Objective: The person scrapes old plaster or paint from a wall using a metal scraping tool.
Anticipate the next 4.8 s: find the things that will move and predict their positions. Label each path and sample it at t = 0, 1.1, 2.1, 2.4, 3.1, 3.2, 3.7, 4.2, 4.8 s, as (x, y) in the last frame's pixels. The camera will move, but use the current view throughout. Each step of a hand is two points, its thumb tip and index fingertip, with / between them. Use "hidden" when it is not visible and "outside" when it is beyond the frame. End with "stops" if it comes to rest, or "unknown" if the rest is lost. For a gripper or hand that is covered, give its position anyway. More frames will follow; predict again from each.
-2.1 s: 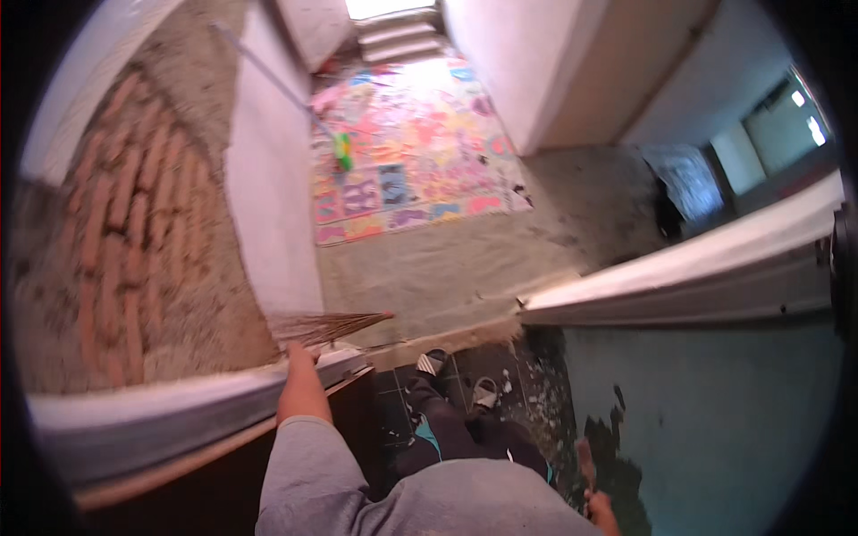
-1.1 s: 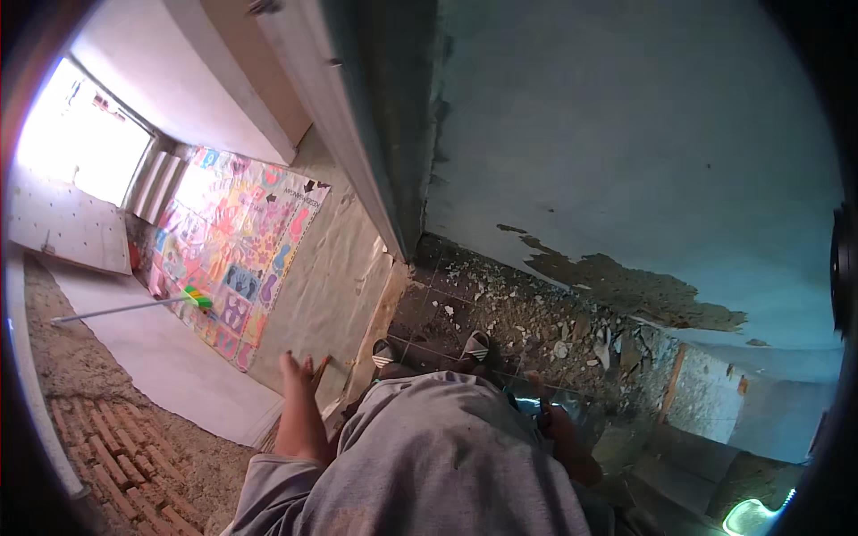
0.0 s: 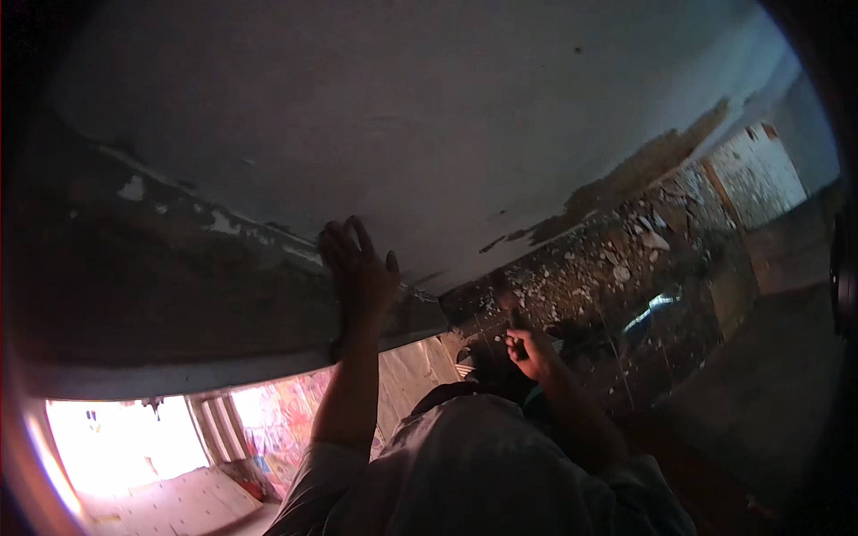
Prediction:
long metal scraper blade: (509, 310) (487, 258) (478, 274) (490, 269) (481, 275) (481, 275) (483, 278) (486, 269) (477, 278)
left hand: (393, 253)/(354, 217) (475, 275)/(456, 277) (462, 287)/(457, 299) (474, 274)/(469, 287) (471, 292)/(466, 304) (468, 295)/(463, 305) (467, 292)/(457, 298) (470, 279)/(463, 293) (464, 289)/(459, 302)
right hand: (510, 329)/(514, 335) (466, 271)/(459, 274) (453, 286)/(466, 289) (463, 276)/(476, 283) (449, 297)/(466, 295) (449, 297)/(468, 295) (453, 292)/(468, 293) (463, 278)/(474, 283) (457, 289)/(467, 293)

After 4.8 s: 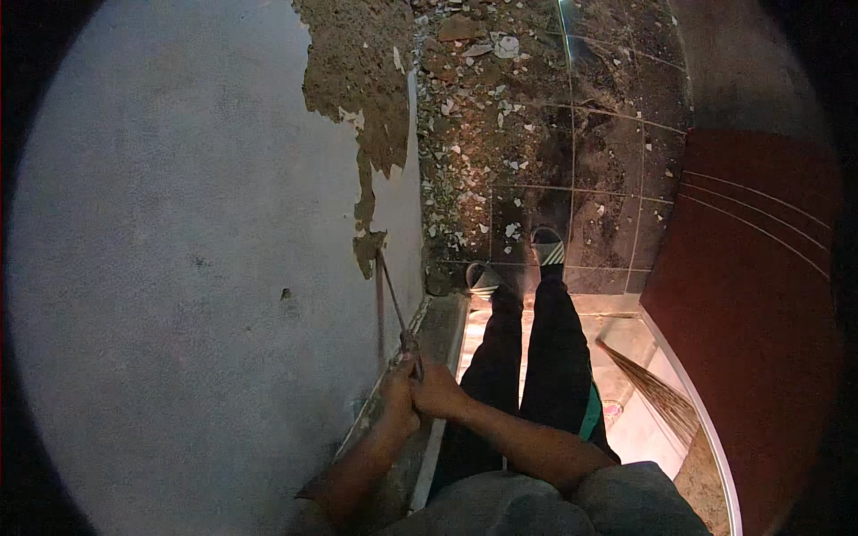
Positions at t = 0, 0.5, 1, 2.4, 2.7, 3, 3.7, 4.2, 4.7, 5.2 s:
long metal scraper blade: (398, 315) (402, 306) (398, 298) (395, 290) (392, 284) (402, 274) (401, 299) (387, 256) (393, 276) (392, 250)
left hand: (403, 349)/(421, 351) (421, 354)/(435, 353) (411, 338)/(424, 340) (401, 327)/(413, 333) (397, 325)/(406, 326) (393, 302)/(406, 307) (417, 325)/(425, 333) (385, 289)/(410, 299) (392, 301)/(409, 306) (386, 280)/(406, 287)
right hand: (397, 368)/(414, 335) (418, 378)/(426, 341) (406, 364)/(419, 330) (393, 350)/(410, 316) (386, 343)/(405, 310) (382, 323)/(404, 300) (411, 366)/(427, 327) (397, 308)/(406, 288) (402, 316)/(414, 291) (397, 298)/(410, 276)

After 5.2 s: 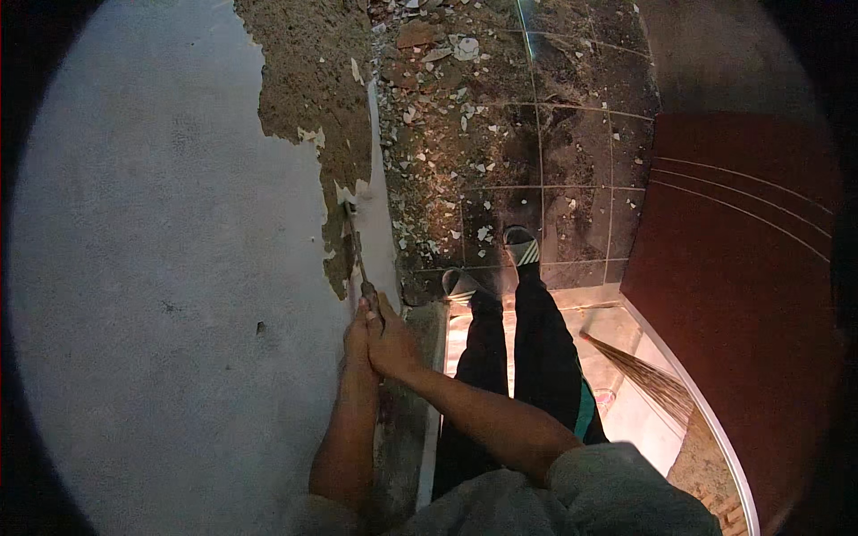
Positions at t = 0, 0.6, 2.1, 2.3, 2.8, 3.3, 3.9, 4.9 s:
long metal scraper blade: (362, 271) (363, 263) (357, 254) (361, 281) (349, 278) (351, 280) (367, 254) (366, 239)
left hand: (359, 302)/(380, 306) (361, 295)/(381, 294) (353, 284)/(374, 294) (362, 306)/(385, 312) (346, 313)/(364, 319) (347, 304)/(363, 310) (360, 279)/(378, 289) (363, 266)/(381, 278)
right hand: (372, 319)/(382, 296) (375, 303)/(388, 279) (366, 295)/(380, 274) (376, 322)/(387, 294) (361, 328)/(373, 306) (361, 322)/(375, 296) (371, 291)/(384, 277) (372, 276)/(386, 259)

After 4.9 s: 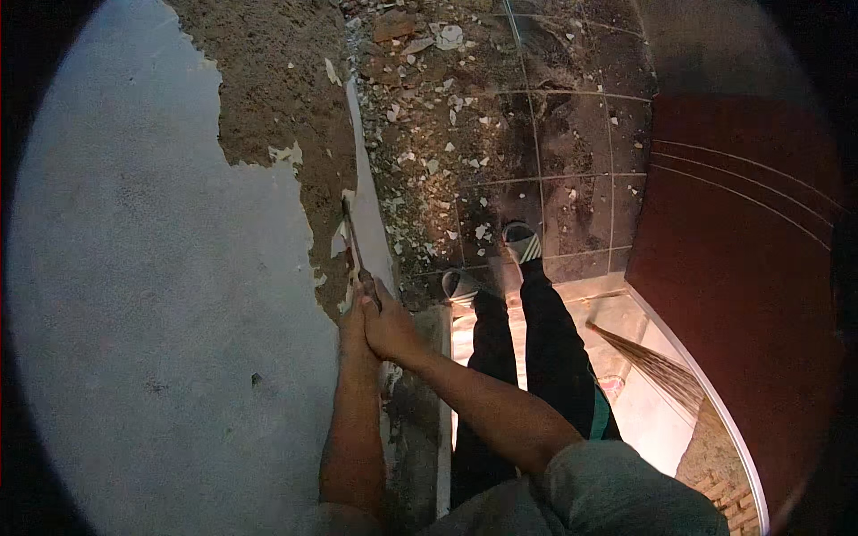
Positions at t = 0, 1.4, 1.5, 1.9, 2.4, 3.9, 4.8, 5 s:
long metal scraper blade: (358, 259) (368, 261) (369, 259) (360, 246) (380, 254) (373, 276) (368, 258) (372, 269)
left hand: (357, 288)/(377, 296) (364, 282)/(380, 294) (365, 285)/(382, 296) (366, 273)/(370, 284) (380, 281)/(395, 291) (373, 314)/(388, 317) (364, 290)/(377, 294) (377, 284)/(385, 297)
right hand: (367, 301)/(381, 278) (374, 293)/(387, 277) (376, 296)/(385, 282) (363, 279)/(376, 267) (391, 292)/(399, 271) (377, 320)/(385, 305) (371, 289)/(379, 280) (375, 297)/(383, 282)

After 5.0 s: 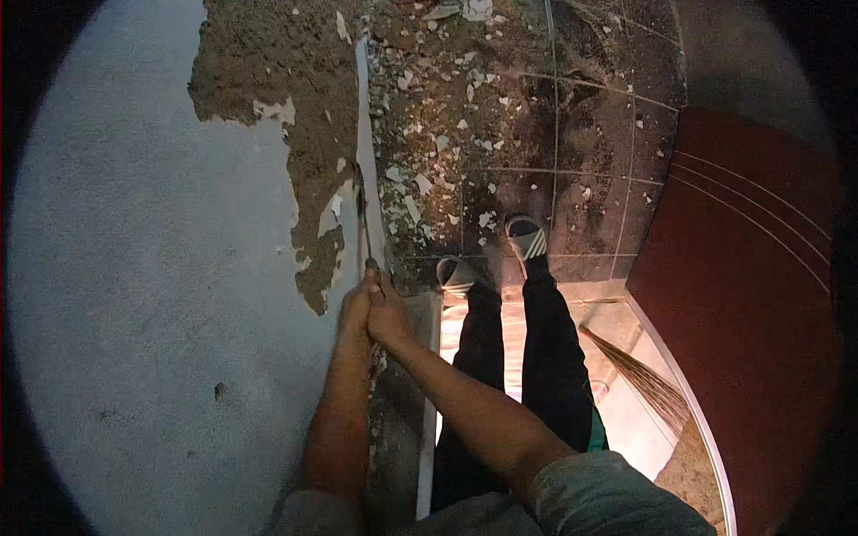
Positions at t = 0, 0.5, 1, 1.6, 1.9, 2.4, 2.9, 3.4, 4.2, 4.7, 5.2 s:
long metal scraper blade: (367, 248) (375, 238) (370, 251) (365, 328) (367, 319) (370, 322) (354, 335) (357, 322) (361, 326) (359, 319) (361, 309)
left hand: (371, 266)/(378, 280) (374, 260)/(385, 273) (379, 283)/(395, 281) (374, 357)/(396, 357) (375, 356)/(400, 349) (379, 361)/(402, 353) (366, 377)/(390, 378) (367, 372)/(387, 367) (368, 360)/(387, 359) (364, 356)/(380, 355) (365, 349)/(383, 355)
right hand: (369, 282)/(378, 264) (381, 268)/(373, 270) (390, 290)/(393, 278) (389, 379)/(391, 350) (395, 373)/(396, 344) (402, 378)/(399, 351) (381, 397)/(382, 366) (385, 391)/(383, 362) (385, 379)/(386, 350) (381, 375)/(379, 348) (379, 367)/(379, 341)

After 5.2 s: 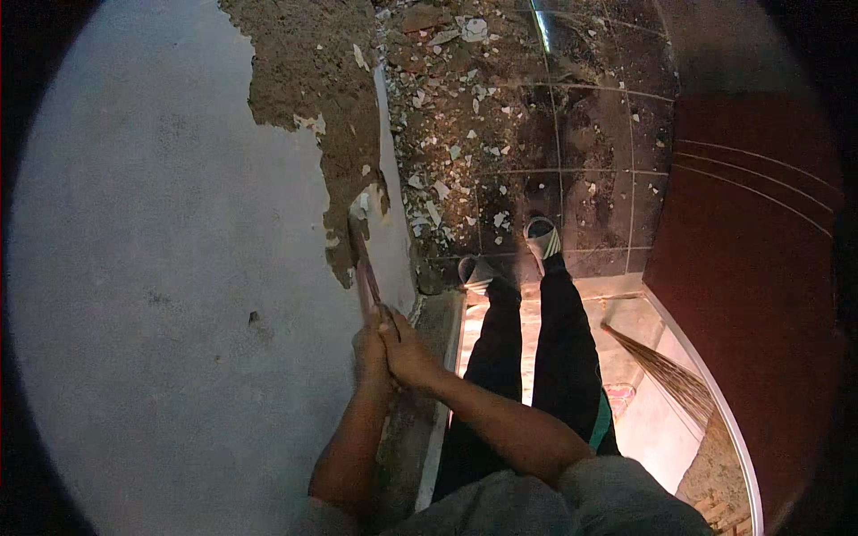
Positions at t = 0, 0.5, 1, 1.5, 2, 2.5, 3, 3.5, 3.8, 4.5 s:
long metal scraper blade: (373, 283) (370, 260) (369, 295) (373, 293) (371, 290) (365, 268) (367, 275) (368, 258) (368, 256) (371, 236)
left hand: (374, 315)/(392, 326) (377, 280)/(395, 298) (372, 321)/(391, 332) (376, 312)/(395, 321) (372, 316)/(388, 326) (364, 297)/(382, 313) (367, 295)/(384, 309) (364, 285)/(376, 296) (371, 278)/(384, 292) (366, 259)/(382, 278)
right hand: (386, 331)/(389, 314) (387, 288)/(390, 282) (384, 334)/(389, 319) (390, 331)/(392, 313) (385, 327)/(388, 312) (377, 310)/(380, 297) (377, 312)/(379, 300) (373, 295)/(374, 289) (383, 286)/(382, 280) (376, 263)/(380, 264)

